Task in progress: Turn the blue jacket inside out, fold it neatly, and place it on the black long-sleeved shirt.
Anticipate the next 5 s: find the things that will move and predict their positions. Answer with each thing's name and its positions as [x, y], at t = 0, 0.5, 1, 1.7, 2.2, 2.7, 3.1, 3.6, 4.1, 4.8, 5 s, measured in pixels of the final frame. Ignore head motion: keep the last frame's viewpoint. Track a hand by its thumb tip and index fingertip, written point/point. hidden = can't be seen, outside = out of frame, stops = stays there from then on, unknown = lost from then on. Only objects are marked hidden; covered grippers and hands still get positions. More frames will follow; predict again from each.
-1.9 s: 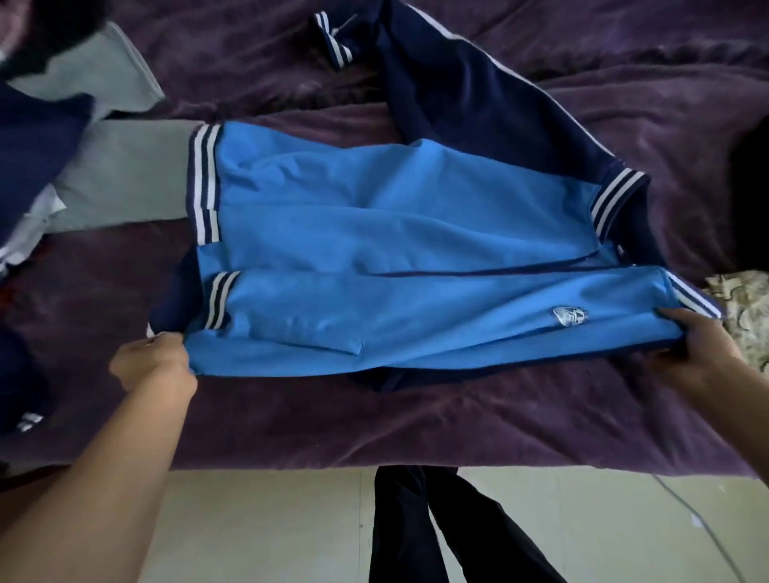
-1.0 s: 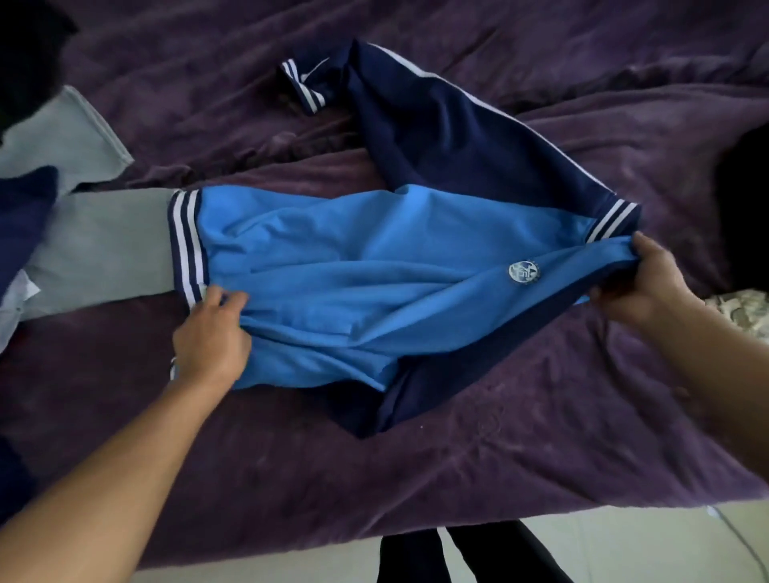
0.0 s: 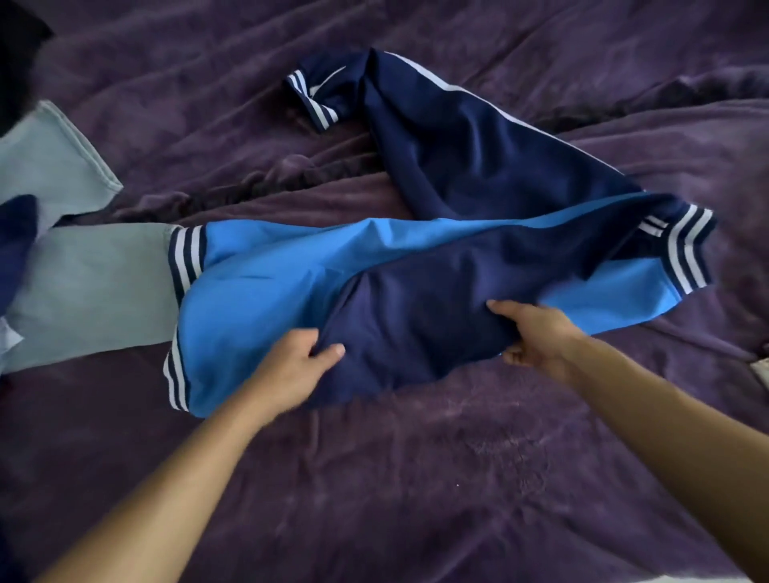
blue jacket with navy sleeves: [427, 282] [424, 280] [430, 274] [443, 251] [451, 240] [443, 286] [439, 314] [444, 306] [442, 306] [435, 297] [435, 299]
left hand: [345, 345]/[323, 361] [286, 205]/[281, 214] [385, 152]/[397, 121] [324, 92]/outside [331, 83]/[333, 61] [230, 275]/[240, 247] [306, 376]/[324, 347] [343, 351]/[308, 323] [262, 385]/[254, 402] [354, 359]/[370, 327] [438, 353]/[459, 333]
right hand: [483, 305]/[490, 312] [506, 224]/[508, 217] [518, 200]/[539, 158] [553, 141]/[567, 133] [553, 133]/[565, 127] [607, 291]/[604, 279] [585, 326]/[561, 298] [550, 313]/[567, 278] [547, 312]/[562, 275] [545, 314]/[559, 280] [621, 277]/[657, 236]

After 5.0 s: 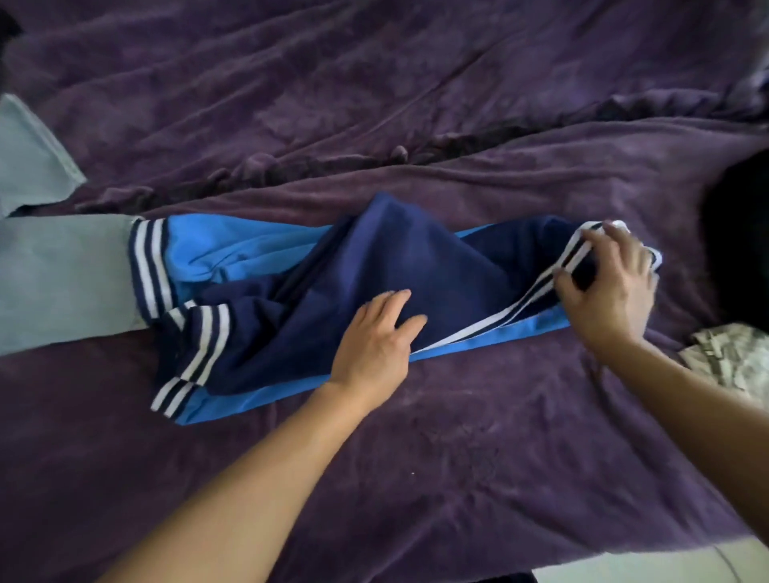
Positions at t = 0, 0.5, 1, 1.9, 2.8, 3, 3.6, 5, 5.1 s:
blue jacket with navy sleeves: [390, 288] [399, 298] [340, 292] [302, 293] [311, 297] [310, 301] [307, 337] outside outside
left hand: [392, 340]/[413, 321] [384, 272]/[396, 266] [385, 306]/[388, 291] [191, 288]/[200, 280] [257, 299]/[267, 256] [260, 296]/[267, 255] [303, 287]/[261, 291] outside outside
right hand: [558, 268]/[588, 231] [543, 257]/[572, 229] [478, 285]/[491, 271] [285, 297]/[322, 251] [319, 294]/[334, 257] [318, 288]/[333, 251] [339, 337]/[396, 292] outside outside

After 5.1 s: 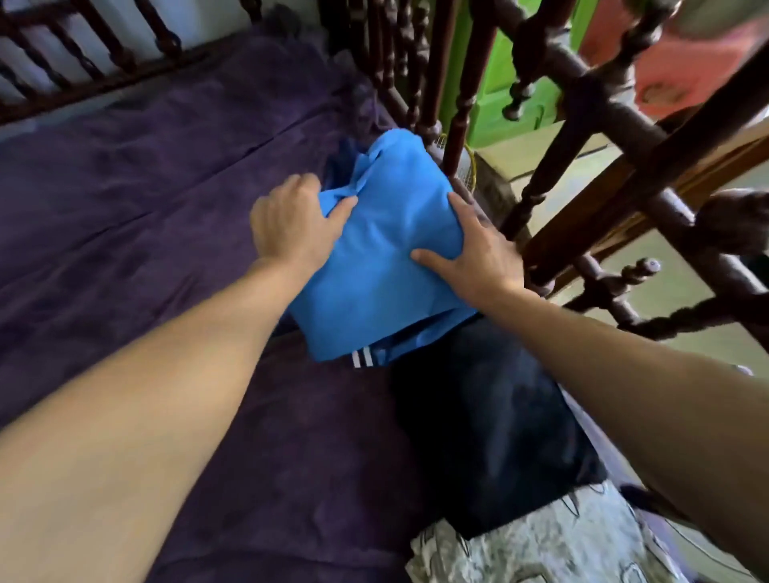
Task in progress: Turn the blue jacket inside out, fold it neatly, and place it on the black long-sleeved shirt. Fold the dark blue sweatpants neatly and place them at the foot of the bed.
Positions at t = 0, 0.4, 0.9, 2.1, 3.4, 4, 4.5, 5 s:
blue jacket with navy sleeves: [379, 252] [406, 260] stops
left hand: [348, 195]/[311, 198] [396, 290]/[381, 262] [387, 382]/[381, 360] unknown
right hand: [415, 249]/[453, 190] [444, 289]/[443, 261] [477, 368]/[482, 333] unknown

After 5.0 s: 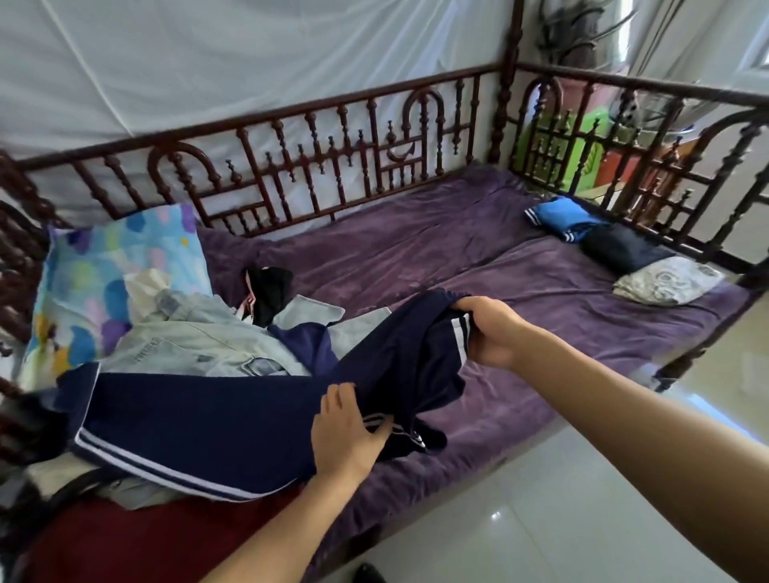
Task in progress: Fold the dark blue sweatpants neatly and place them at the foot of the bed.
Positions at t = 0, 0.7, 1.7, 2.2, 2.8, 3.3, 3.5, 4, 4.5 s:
dark blue sweatpants with white stripes: [294, 415] [306, 413] [399, 273] [511, 264] [569, 301] [536, 301] [520, 301] [485, 307] [477, 300]
left hand: [393, 420]/[357, 393] [271, 375]/[277, 361] [400, 186]/[400, 180] [514, 198]/[509, 197] [585, 241]/[579, 239] [488, 303]/[484, 304] [458, 343]/[441, 339] [385, 344]/[381, 344] [367, 294]/[364, 293]
right hand: [445, 310]/[436, 313] [459, 292]/[448, 280] [504, 273]/[502, 263] [595, 267]/[592, 269] [652, 300]/[658, 305] [566, 280]/[563, 279] [517, 299]/[511, 301] [482, 301]/[482, 303] [453, 287]/[455, 290]

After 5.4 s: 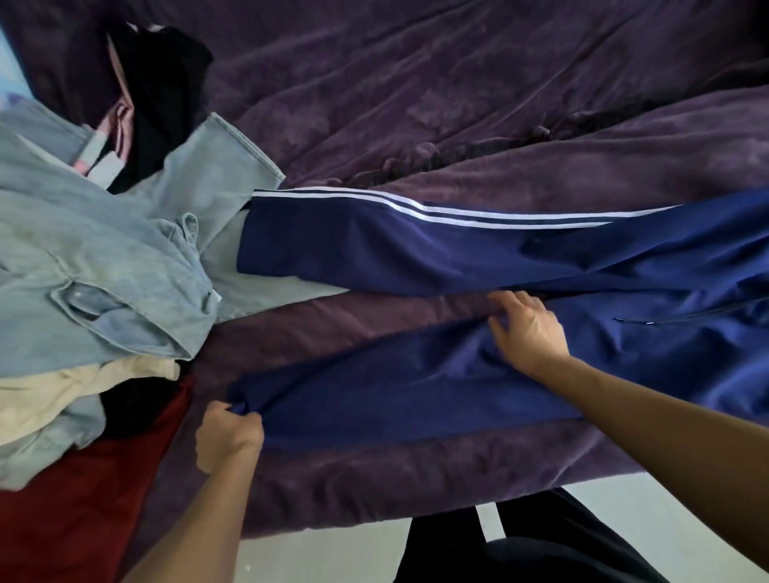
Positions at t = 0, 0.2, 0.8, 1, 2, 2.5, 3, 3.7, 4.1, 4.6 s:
dark blue sweatpants with white stripes: [541, 307] [550, 312] [541, 308] [558, 311] [583, 276] [587, 271] [544, 287] [477, 266] [472, 270] [462, 248]
left hand: [251, 418]/[233, 413] [287, 411]/[265, 384] [578, 415]/[575, 391] [590, 423]/[588, 382] [577, 226]/[556, 227] [517, 358]/[505, 347] [356, 428]/[328, 402] [204, 206]/[199, 213] [219, 220]/[211, 226] [269, 200]/[251, 205]
right hand: [493, 319]/[493, 298] [510, 371]/[507, 356] outside outside outside [739, 293]/[738, 297] [538, 332]/[541, 338] [422, 253]/[440, 248] [459, 257]/[467, 251] [449, 210]/[459, 179]

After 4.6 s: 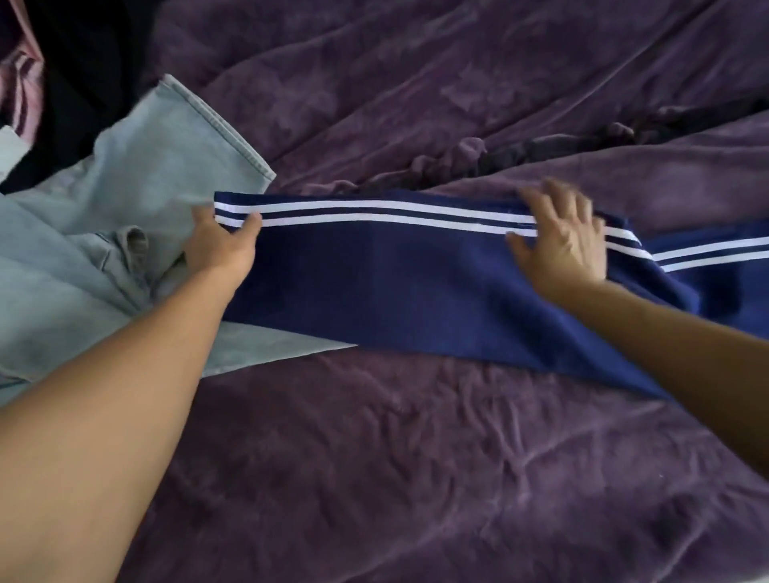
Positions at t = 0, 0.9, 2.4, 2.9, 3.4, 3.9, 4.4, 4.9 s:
dark blue sweatpants with white stripes: [517, 282] [576, 312] [646, 307] [742, 300] [764, 309] [715, 315] outside outside
left hand: [256, 211]/[228, 216] [256, 225]/[233, 221] [486, 278]/[458, 280] outside outside [663, 288]/[630, 294] outside outside
right hand: [512, 236]/[527, 193] [555, 356]/[578, 319] [566, 311]/[568, 277] outside outside outside outside outside

